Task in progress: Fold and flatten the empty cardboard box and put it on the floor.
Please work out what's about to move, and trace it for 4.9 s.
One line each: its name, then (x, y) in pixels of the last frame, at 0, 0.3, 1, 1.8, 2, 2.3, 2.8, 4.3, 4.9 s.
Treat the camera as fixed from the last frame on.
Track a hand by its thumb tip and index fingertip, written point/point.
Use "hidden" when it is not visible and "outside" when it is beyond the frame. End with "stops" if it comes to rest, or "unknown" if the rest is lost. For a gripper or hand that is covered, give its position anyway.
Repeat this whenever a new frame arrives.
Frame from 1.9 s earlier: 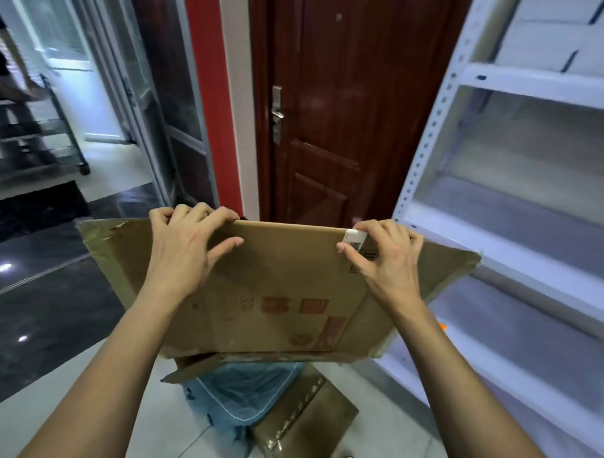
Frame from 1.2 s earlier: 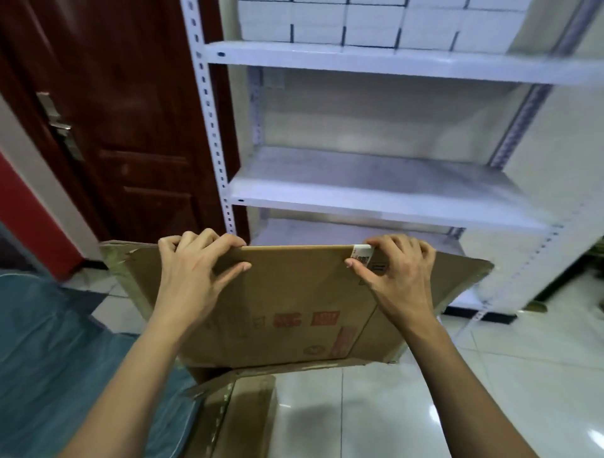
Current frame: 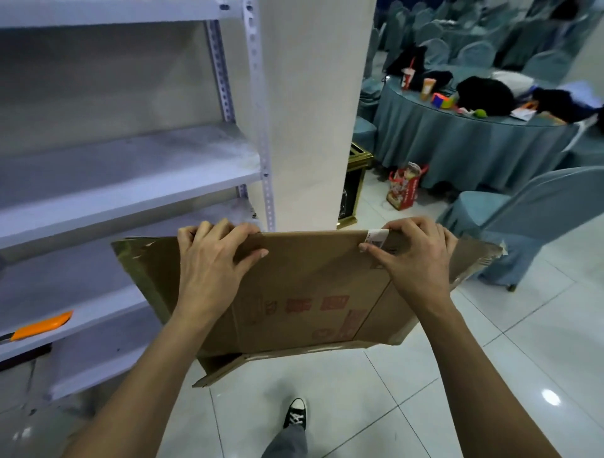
flattened cardboard box: (300, 295) (341, 263) (383, 212) (376, 235) (370, 248) (365, 256) (351, 253) (324, 317) (324, 317)
left hand: (265, 247)/(254, 233) (308, 223)/(298, 212) (356, 186)/(347, 180) (354, 232)/(349, 231) (350, 247)/(345, 247) (343, 249)/(337, 249) (326, 237)/(319, 238) (359, 221)/(357, 215) (360, 206)/(357, 198)
right hand: (366, 241)/(385, 228) (400, 219)/(412, 210) (424, 181)/(431, 176) (395, 218)/(394, 219) (388, 231)/(387, 233) (378, 235)/(378, 235) (354, 225)/(355, 224) (375, 213)/(367, 209) (372, 197)/(361, 190)

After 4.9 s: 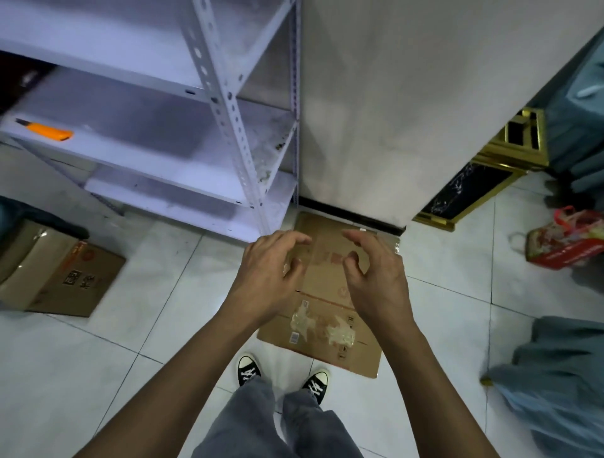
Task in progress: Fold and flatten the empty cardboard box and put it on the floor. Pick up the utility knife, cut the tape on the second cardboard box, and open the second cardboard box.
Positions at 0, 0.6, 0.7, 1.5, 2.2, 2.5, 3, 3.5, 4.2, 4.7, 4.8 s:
left hand: (297, 256)/(310, 238) (63, 261)/(70, 235) (13, 270)/(22, 243) outside outside outside outside outside outside outside outside
right hand: (350, 255)/(343, 230) (138, 232)/(118, 209) (98, 235)/(73, 215) outside outside outside outside outside outside (20, 231)/(17, 230) (24, 234)/(20, 230)

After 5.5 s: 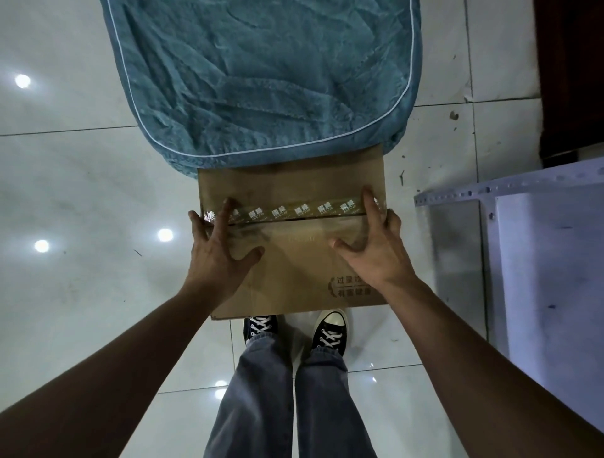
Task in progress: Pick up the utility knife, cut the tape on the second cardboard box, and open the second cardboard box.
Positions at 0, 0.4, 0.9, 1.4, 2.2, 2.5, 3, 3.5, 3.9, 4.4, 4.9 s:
taped cardboard box: (294, 231) (294, 231) (339, 268) (393, 327) outside hidden outside outside outside outside outside
left hand: (261, 254)/(230, 200) (265, 257)/(239, 207) (306, 304)/(274, 236) (360, 455)/(325, 321) unknown
right hand: (330, 239)/(368, 187) (337, 246)/(379, 194) (386, 297)/(440, 238) (528, 412)/outside unknown

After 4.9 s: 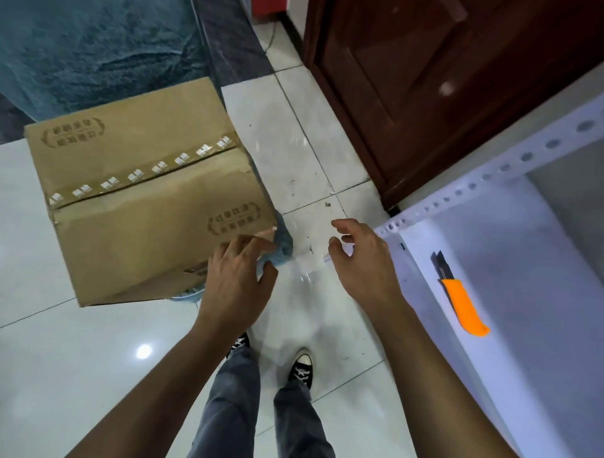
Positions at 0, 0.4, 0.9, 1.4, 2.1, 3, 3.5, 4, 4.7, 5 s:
orange utility knife: (459, 297) (459, 297) (446, 285) (440, 280) (391, 259) (243, 185) (182, 180) (106, 182) (105, 179) (129, 171)
left hand: (267, 264)/(269, 251) (345, 297)/(355, 284) (388, 321)/(401, 312) (382, 320)/(394, 305) (311, 296)/(318, 278) (138, 233)/(144, 217) (138, 236)/(110, 203) (148, 240)/(112, 205) stops
right hand: (334, 238)/(334, 220) (408, 279)/(407, 265) (457, 307)/(460, 291) (452, 302)/(463, 286) (396, 279)/(406, 258) (226, 192)/(229, 166) (162, 179)/(151, 159) (68, 170)/(72, 176) (65, 163)/(82, 172) (93, 157)/(103, 166)

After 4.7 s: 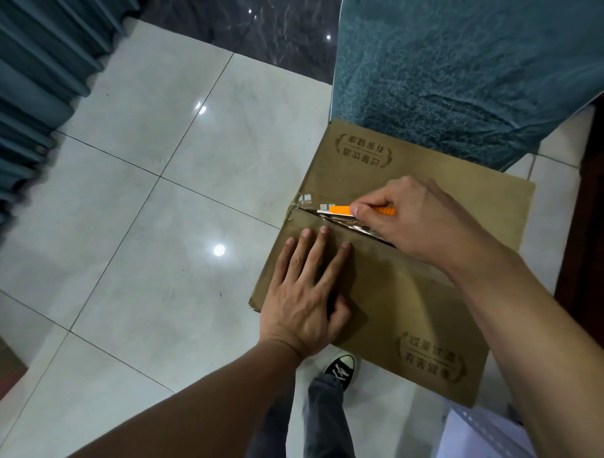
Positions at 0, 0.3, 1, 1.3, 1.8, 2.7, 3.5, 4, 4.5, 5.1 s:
orange utility knife: (352, 211) (382, 224) (521, 282) (599, 319) outside outside outside outside outside outside
left hand: (337, 296)/(340, 242) (338, 297)/(341, 244) (340, 294)/(341, 243) (343, 296)/(343, 245) (448, 329)/(462, 274) (453, 330)/(467, 277) stops
right hand: (353, 202)/(352, 209) (379, 214)/(375, 222) (505, 267)/(503, 274) (557, 293)/(552, 298) (602, 314)/(596, 318) outside/(580, 361) (571, 338)/(539, 353) (569, 357)/(537, 364) (564, 360)/(539, 347) (563, 381)/(525, 370)

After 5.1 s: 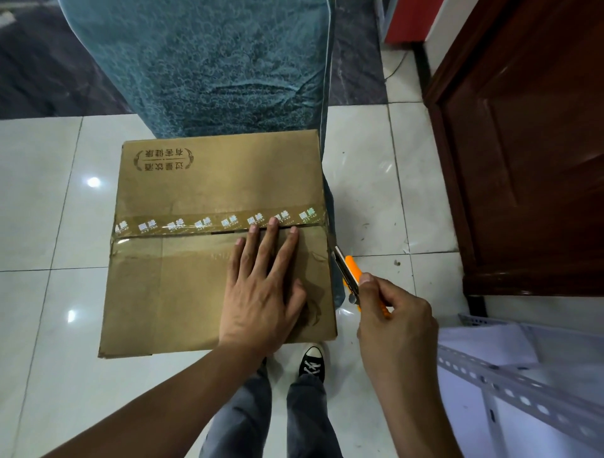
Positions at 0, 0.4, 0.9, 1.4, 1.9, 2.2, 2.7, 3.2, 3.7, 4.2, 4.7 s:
orange utility knife: (355, 275) (355, 292) (367, 305) (429, 386) outside outside outside outside outside outside hidden
left hand: (297, 279)/(289, 230) (294, 280)/(290, 234) (321, 310)/(328, 276) (391, 405)/(395, 363) outside outside outside outside (323, 439)/(332, 428) (197, 348)/(203, 341) (135, 271)/(146, 259)
right hand: (368, 278)/(354, 284) (358, 295)/(350, 289) (361, 315)/(378, 301) (430, 420)/(447, 404) outside outside outside outside (383, 420)/(398, 400) (219, 331)/(227, 311) (174, 285)/(194, 255)

